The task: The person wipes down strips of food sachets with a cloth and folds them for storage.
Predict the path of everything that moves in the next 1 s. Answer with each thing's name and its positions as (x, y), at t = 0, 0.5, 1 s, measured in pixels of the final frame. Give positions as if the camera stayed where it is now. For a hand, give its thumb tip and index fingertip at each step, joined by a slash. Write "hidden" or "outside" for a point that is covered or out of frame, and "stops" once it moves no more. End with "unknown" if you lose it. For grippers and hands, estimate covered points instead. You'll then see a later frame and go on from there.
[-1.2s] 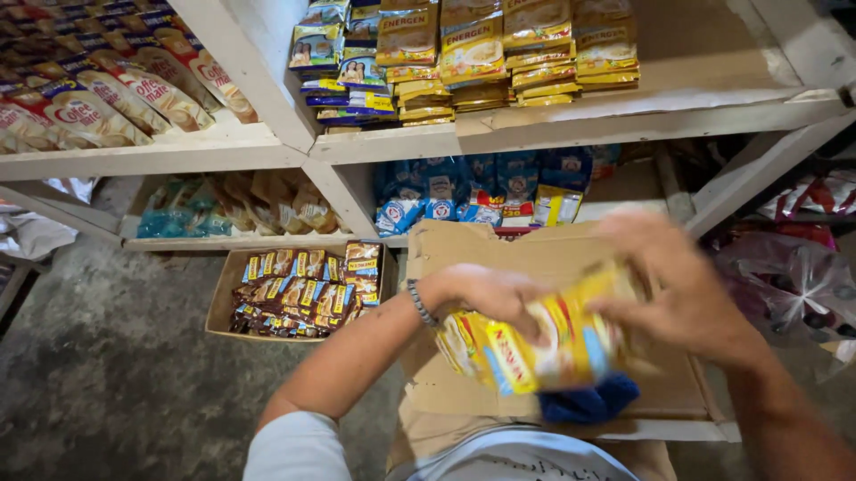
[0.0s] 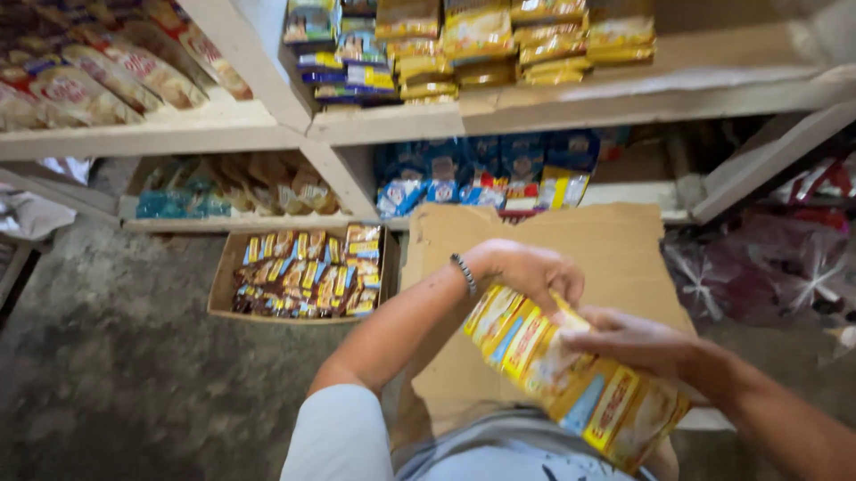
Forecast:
bunch of yellow Energen sachet strips: (572, 371) (612, 347) (592, 298)
left hand: (560, 318)/(568, 306) (496, 275)/(500, 305) (554, 241)/(564, 226)
right hand: (567, 344)/(548, 336) (625, 314)/(601, 301) (614, 278)/(603, 249)

